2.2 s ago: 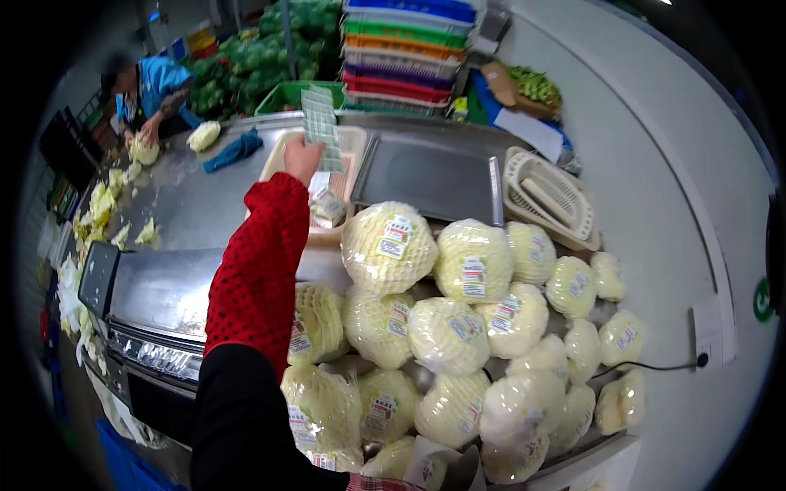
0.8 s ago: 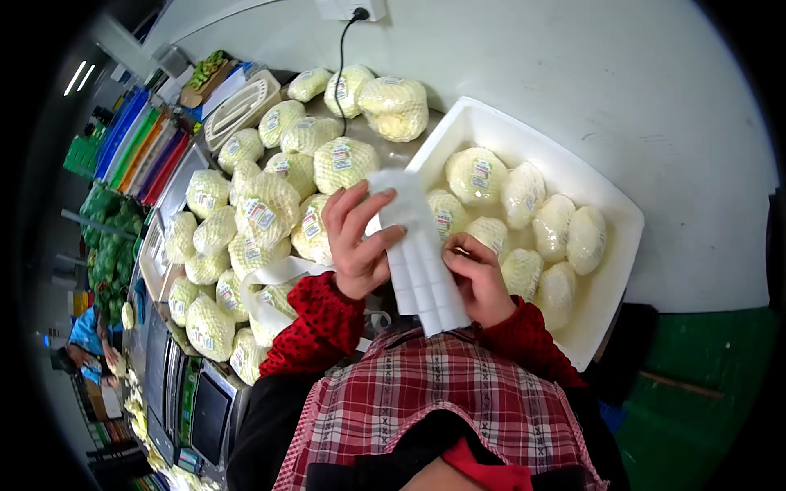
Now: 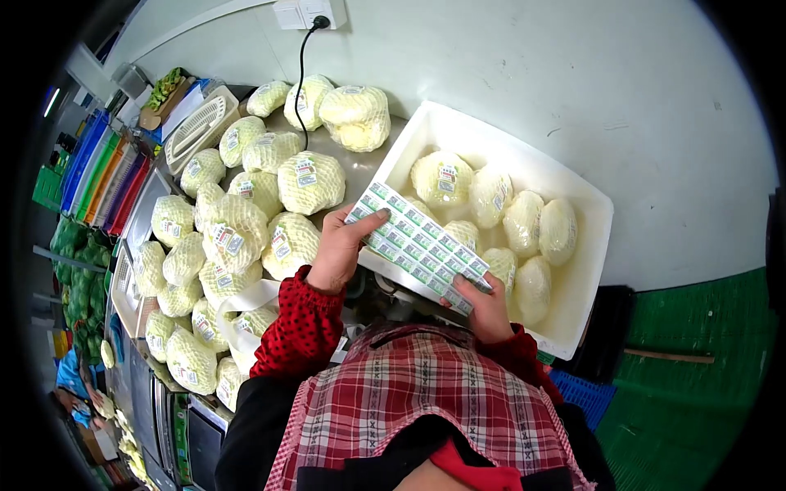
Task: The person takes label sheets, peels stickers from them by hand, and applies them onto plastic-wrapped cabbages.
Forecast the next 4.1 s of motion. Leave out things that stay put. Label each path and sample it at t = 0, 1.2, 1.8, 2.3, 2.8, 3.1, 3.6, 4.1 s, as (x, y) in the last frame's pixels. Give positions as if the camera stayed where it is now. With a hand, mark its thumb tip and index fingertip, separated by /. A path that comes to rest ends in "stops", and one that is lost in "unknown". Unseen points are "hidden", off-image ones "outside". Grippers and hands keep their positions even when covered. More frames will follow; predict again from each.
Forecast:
sheet of green stickers: (420, 247) (441, 286) (441, 273) (432, 259) (423, 283) (419, 289) (419, 264) (410, 254)
left hand: (382, 212)/(387, 207) (445, 256)/(446, 257) (441, 248)/(446, 246) (427, 239)/(431, 240) (429, 249)/(432, 251) (423, 250)/(432, 252) (409, 245)/(416, 246) (397, 238)/(402, 242)
right hand: (458, 277)/(450, 268) (466, 257)/(470, 251) (458, 246)/(458, 238) (452, 231)/(452, 221) (440, 247)/(438, 243) (442, 249)/(433, 244) (456, 151)/(454, 150) (440, 164)/(441, 161)

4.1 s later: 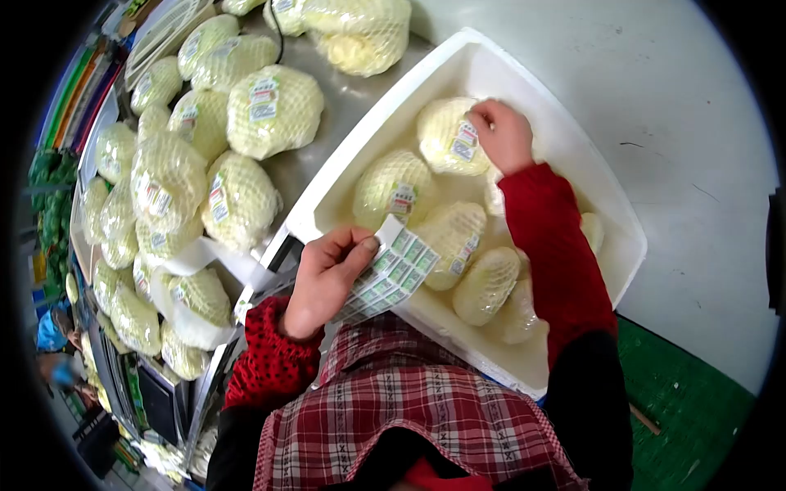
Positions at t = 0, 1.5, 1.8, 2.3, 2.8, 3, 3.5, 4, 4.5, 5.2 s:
sheet of green stickers: (387, 273) (417, 318) (436, 327) (440, 321) (430, 294) (430, 295) (450, 313) (450, 320) (454, 324) (459, 319)
left hand: (373, 244)/(379, 248) (410, 285)/(411, 294) (442, 295)/(438, 303) (449, 287)/(444, 296) (434, 260)/(430, 271) (433, 259)/(428, 270) (458, 276)/(453, 285) (468, 282)/(462, 291) (470, 283)/(462, 293) (476, 278)/(470, 289)
right hand: (467, 124)/(469, 120) (446, 307)/(446, 287) (469, 320)/(473, 308) (475, 313)/(482, 298) (505, 245)/(506, 242) (484, 224)/(486, 223) (486, 313)/(492, 301) (524, 307)/(528, 300) (499, 320)/(500, 313) (514, 307)/(511, 305)

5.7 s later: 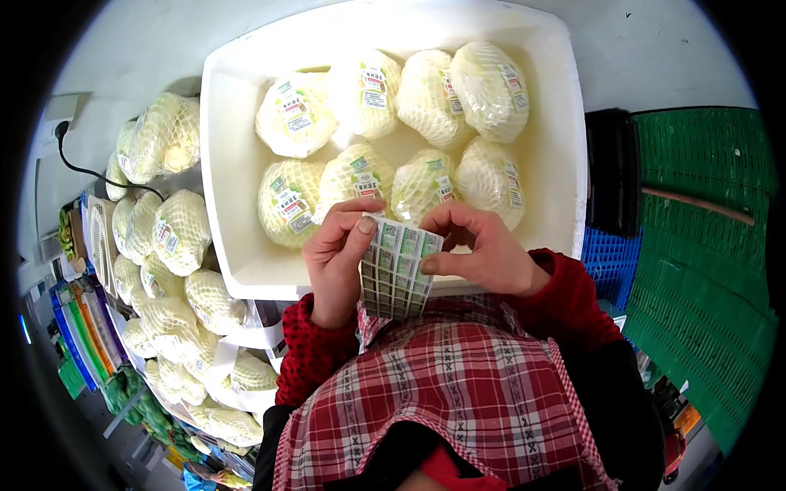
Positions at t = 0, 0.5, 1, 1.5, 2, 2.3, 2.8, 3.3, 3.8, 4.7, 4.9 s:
sheet of green stickers: (397, 266) (414, 269) (406, 263) (397, 266) (396, 263) (397, 261) (390, 256) (372, 254) (367, 263) (260, 281) (261, 345)
left hand: (368, 222)/(376, 225) (404, 223)/(402, 220) (399, 195)/(399, 201) (394, 205)/(395, 212) (394, 202)/(396, 210) (392, 201)/(396, 209) (378, 195)/(382, 201) (362, 193)/(361, 182) (359, 204)/(350, 194) (227, 251)/(224, 251) (214, 317)/(214, 319)
right hand: (428, 244)/(423, 236) (439, 233)/(437, 213) (519, 156)/(514, 157) (513, 154)/(524, 157) (505, 49)/(510, 38) (444, 33)/(449, 26) (455, 50)/(450, 40) (372, 175)/(359, 166) (367, 197)/(364, 183) (248, 177)/(239, 160) (226, 274)/(221, 263)

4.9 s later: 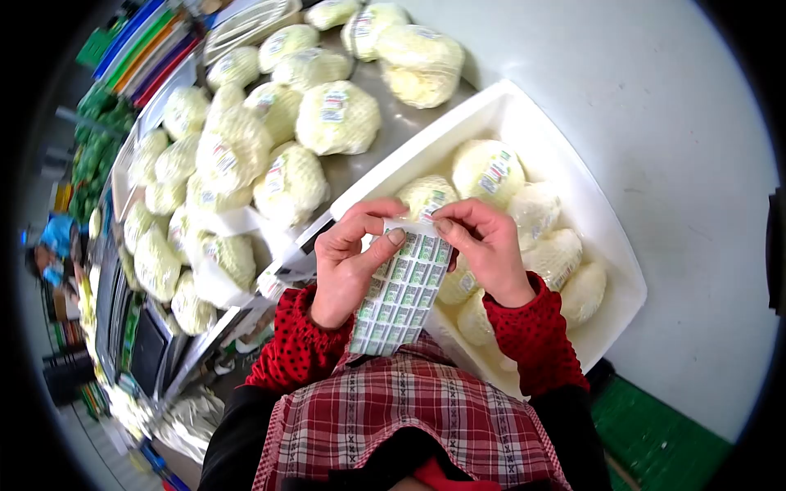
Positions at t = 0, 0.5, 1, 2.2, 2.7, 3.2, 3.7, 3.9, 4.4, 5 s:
sheet of green stickers: (400, 288) (291, 303) (217, 302) (212, 207) (203, 195) (200, 228) (192, 218) (187, 208) (185, 131) (222, 110)
left hand: (400, 234)/(398, 234) (274, 273)/(274, 268) (213, 259)/(215, 265) (207, 184)/(208, 180) (208, 186)/(200, 179) (194, 208)/(192, 204) (188, 199)/(185, 193) (182, 190)/(180, 185) (168, 123)/(169, 128) (225, 88)/(226, 97)
right hand: (440, 227)/(437, 214) (318, 274)/(320, 258) (226, 265)/(222, 261) (343, 80)/(351, 68) (201, 170)/(193, 165) (202, 131)/(214, 127) (266, 80)/(272, 78) (269, 81)/(273, 79) (190, 121)/(193, 111) (237, 84)/(236, 76)

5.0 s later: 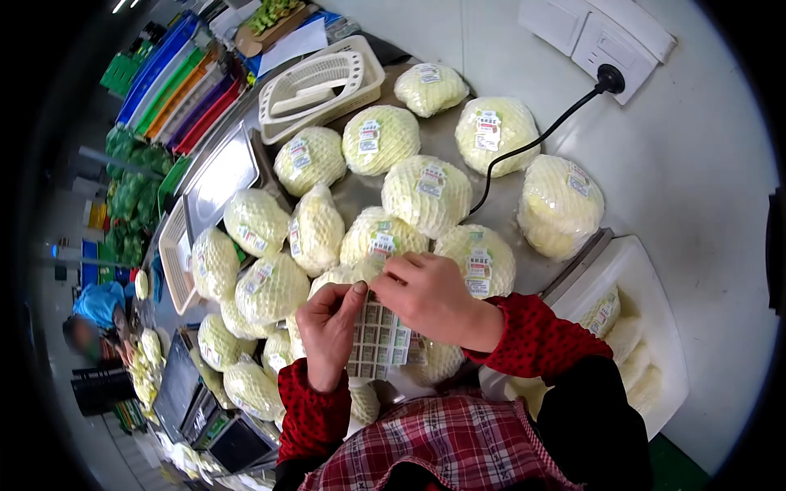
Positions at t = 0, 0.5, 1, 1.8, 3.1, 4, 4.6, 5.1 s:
sheet of green stickers: (378, 338) (382, 304) (379, 306) (387, 308) (512, 277) (382, 299) (307, 254) (315, 246)
left hand: (361, 286)/(362, 293) (362, 255)/(366, 265) (359, 262)/(363, 269) (371, 261)/(373, 272) (518, 235)/(514, 241) (368, 268)/(363, 266) (290, 239)/(291, 244) (291, 235)/(294, 238)
right hand: (388, 296)/(386, 289) (442, 148)/(442, 156) (462, 99)/(476, 100) (584, 161)/(583, 155) (573, 179)/(581, 165) (371, 222)/(374, 219) (351, 117)/(361, 112) (324, 225)/(321, 214)

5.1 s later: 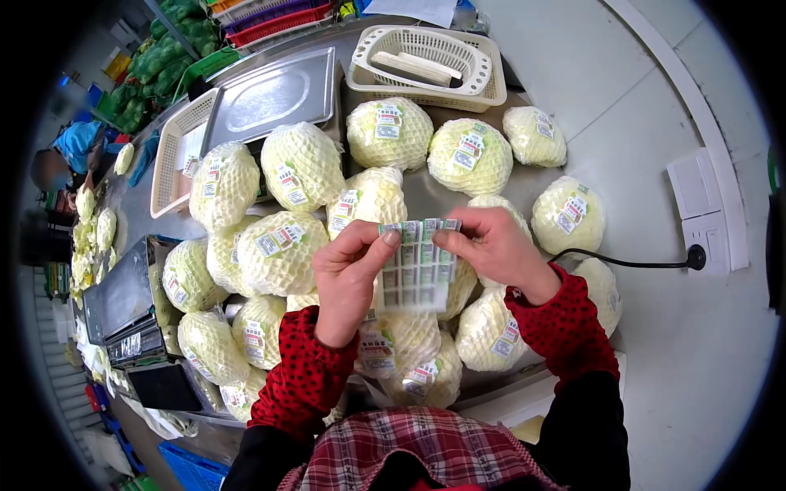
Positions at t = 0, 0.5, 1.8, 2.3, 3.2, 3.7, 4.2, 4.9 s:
sheet of green stickers: (416, 264) (419, 278) (269, 357) (301, 330) (334, 304) (252, 376) (250, 370) (267, 365)
left hand: (396, 238)/(395, 242) (409, 258)/(404, 251) (263, 346)/(256, 330) (286, 323)/(282, 305) (330, 301)/(325, 276) (246, 367)/(236, 350) (237, 358)/(235, 357) (259, 336)/(254, 349)
right hand: (437, 246)/(435, 229) (428, 246)/(422, 233) (376, 111)/(385, 107) (423, 92)/(439, 84) (482, 77)/(492, 67) (269, 146)/(259, 133) (244, 350)/(223, 318) (281, 330)/(270, 322)

